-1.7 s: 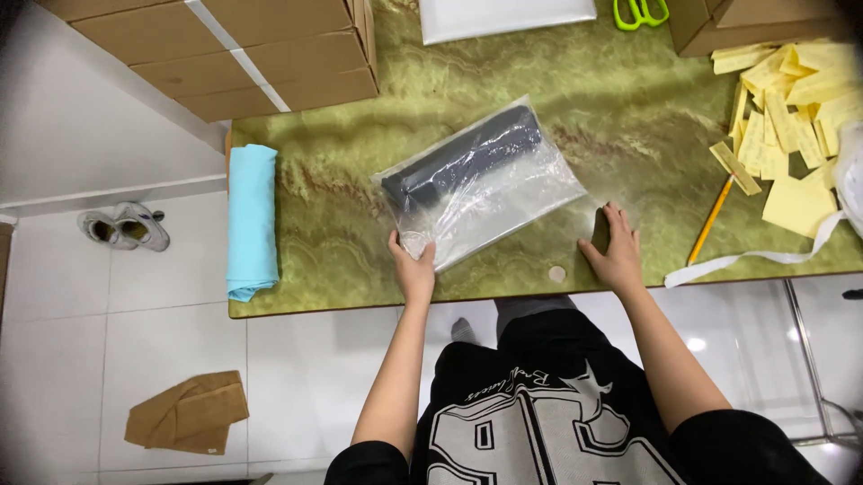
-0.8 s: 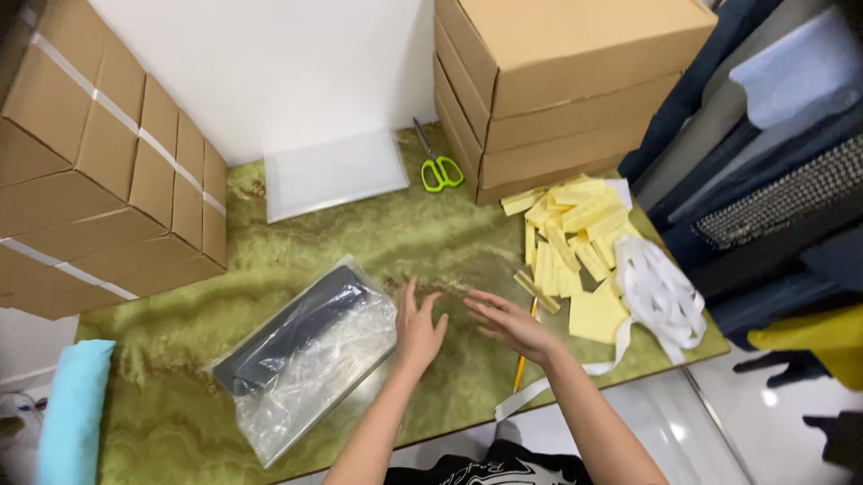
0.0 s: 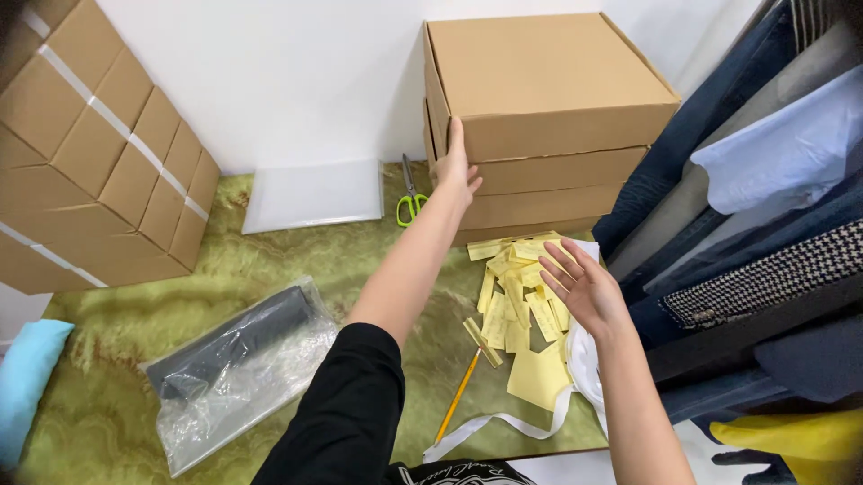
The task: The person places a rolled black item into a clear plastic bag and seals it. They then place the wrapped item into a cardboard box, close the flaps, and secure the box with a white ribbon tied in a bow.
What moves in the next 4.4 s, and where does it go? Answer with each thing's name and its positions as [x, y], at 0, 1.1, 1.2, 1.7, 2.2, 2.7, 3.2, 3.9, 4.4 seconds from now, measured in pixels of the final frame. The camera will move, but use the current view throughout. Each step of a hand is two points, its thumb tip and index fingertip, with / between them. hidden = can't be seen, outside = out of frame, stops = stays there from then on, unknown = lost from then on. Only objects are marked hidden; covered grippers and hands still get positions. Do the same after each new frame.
brown cardboard mailer box: [546, 84] [436, 142] [385, 158] [274, 264] [267, 265] [267, 253] [277, 204] [313, 227] [315, 245]
left hand: [457, 116]/[439, 173] [309, 176]/[318, 197] [250, 208]/[268, 227] [171, 304]/[193, 317] [177, 310]/[198, 328] [78, 230]/[129, 254] [115, 60]/[144, 58] [128, 314]/[132, 319] [160, 405]/[142, 378]
right hand: [575, 253]/[562, 243] [470, 280]/[469, 261] [444, 282]/[454, 256] [343, 299]/[391, 311] [374, 305]/[374, 299] [373, 269]/[394, 291] [377, 290]/[383, 293] [349, 313]/[369, 325] [343, 338]/[356, 337]

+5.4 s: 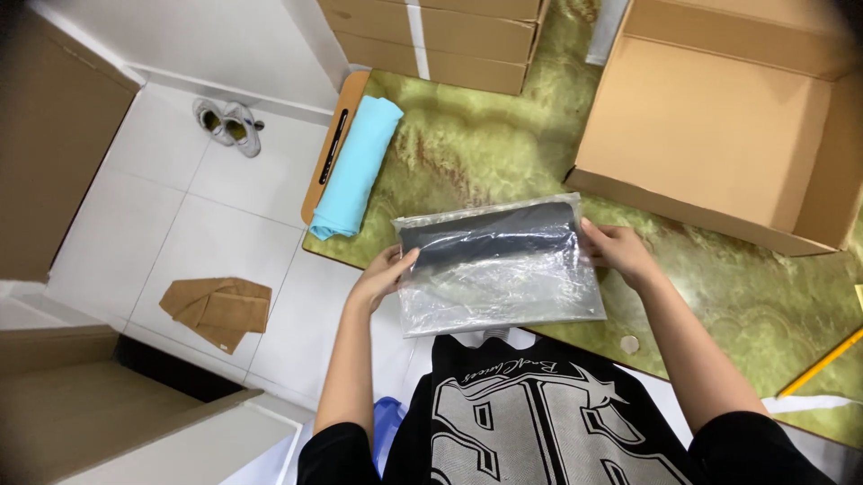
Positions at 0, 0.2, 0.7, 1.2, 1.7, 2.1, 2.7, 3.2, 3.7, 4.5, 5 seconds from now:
clear plastic bag with rolled black item: [498, 267] [499, 266] [493, 244] [666, 164] [711, 127] [697, 143] [684, 146] [684, 146] hidden hidden hidden
brown cardboard mailer box: [721, 121] [721, 121] [721, 121] [721, 121] [721, 121] [721, 121] [774, 48] [805, 50] [729, 137] [711, 147] [726, 137]
left hand: [415, 248]/[402, 247] [424, 244]/[408, 243] [412, 238]/[396, 217] [599, 86]/[587, 68] [664, 56]/[650, 57] [642, 76]/[622, 59] [578, 141]/[558, 137] [557, 135]/[551, 133] [538, 140]/[534, 142] [595, 144]/[568, 139] [616, 112]/[582, 105]
right hand: [577, 219]/[579, 233] [566, 223]/[571, 227] [570, 200]/[568, 193] [817, 126]/[826, 120] [846, 86]/[842, 83] outside outside outside [784, 303]/[840, 269] [821, 270]/[838, 248] outside

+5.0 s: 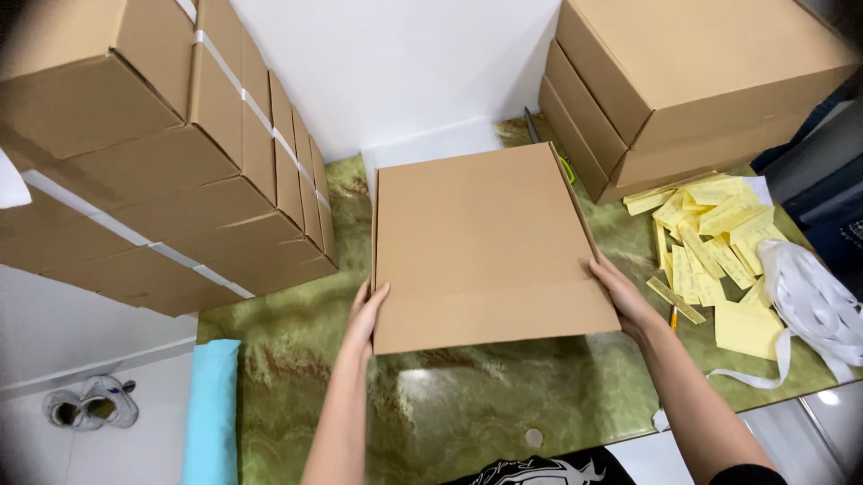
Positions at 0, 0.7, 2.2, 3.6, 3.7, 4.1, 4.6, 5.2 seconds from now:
brown cardboard mailer box: [483, 249] [495, 224] [491, 271] [479, 283] stops
long white ribbon: [785, 353] [785, 353] [785, 353] [785, 353] [785, 353] [785, 353] [804, 355] [779, 285]
left hand: [390, 280]/[373, 276] [318, 246]/[317, 221] [407, 357]/[391, 357] [722, 375]/[727, 360] [729, 379]/[727, 361] [805, 390]/[799, 369] [827, 384]/[825, 360] [842, 305]/[831, 302]
right hand: [589, 257]/[593, 245] [680, 197]/[624, 175] [585, 328]/[607, 326] outside outside outside outside [859, 357]/[834, 352]

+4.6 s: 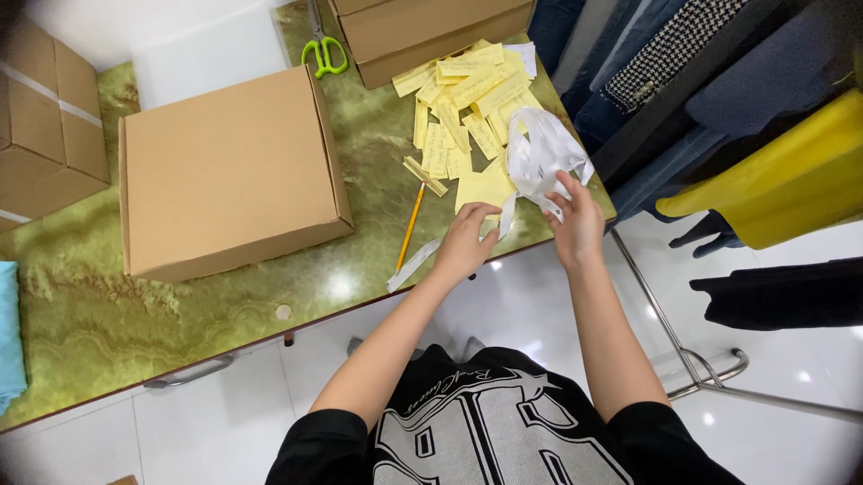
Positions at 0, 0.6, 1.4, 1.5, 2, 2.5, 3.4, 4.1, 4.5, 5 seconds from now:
long white ribbon: [508, 213] [464, 146] [352, 246] [335, 258] [200, 428] outside [144, 484] [129, 476] outside outside
left hand: [495, 233]/[500, 212] [447, 149]/[446, 149] [193, 283]/[216, 276] [164, 319]/[183, 307] outside outside outside outside outside outside
right hand: [573, 182]/[558, 173] [509, 203]/[496, 202] [478, 189]/[473, 195] [449, 206]/[448, 208] [336, 350]/[352, 332] [289, 400]/[302, 391] outside outside outside outside

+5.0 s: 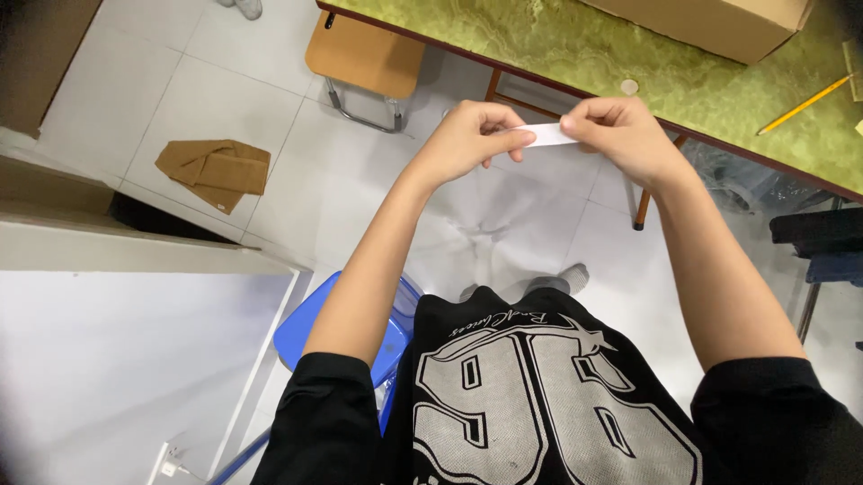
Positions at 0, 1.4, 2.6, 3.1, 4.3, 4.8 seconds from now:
brown cardboard mailer box: [708, 24] [708, 24] outside outside outside outside
long white ribbon: [545, 135] outside outside outside outside outside
left hand: [528, 140]/[532, 142] outside outside outside outside outside
right hand: [560, 123]/[562, 135] outside outside outside outside outside

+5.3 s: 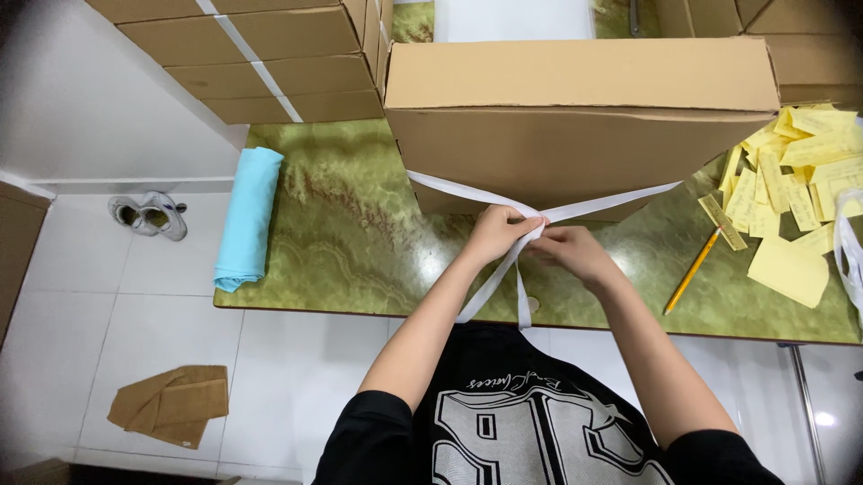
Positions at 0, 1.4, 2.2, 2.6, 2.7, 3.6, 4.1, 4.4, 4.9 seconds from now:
long white ribbon: [537, 220] [533, 223] [540, 222] [558, 214] [558, 215] [556, 198] [551, 181] [546, 176] [545, 170]
left hand: [549, 221]/[543, 222] [508, 232]/[524, 231] [569, 43]/[631, 28] outside outside/[563, 10] [580, 136]/[565, 136] [574, 93]/[556, 97] [569, 78]/[555, 84] [558, 68]/outside
right hand: [522, 242]/[526, 241] [552, 230]/[558, 221] [538, 228]/[541, 238] [561, 220]/[559, 231] [561, 218]/[559, 230] [560, 212]/[564, 220] [547, 207]/[539, 215] [538, 201]/[529, 209] [534, 190]/[524, 199]

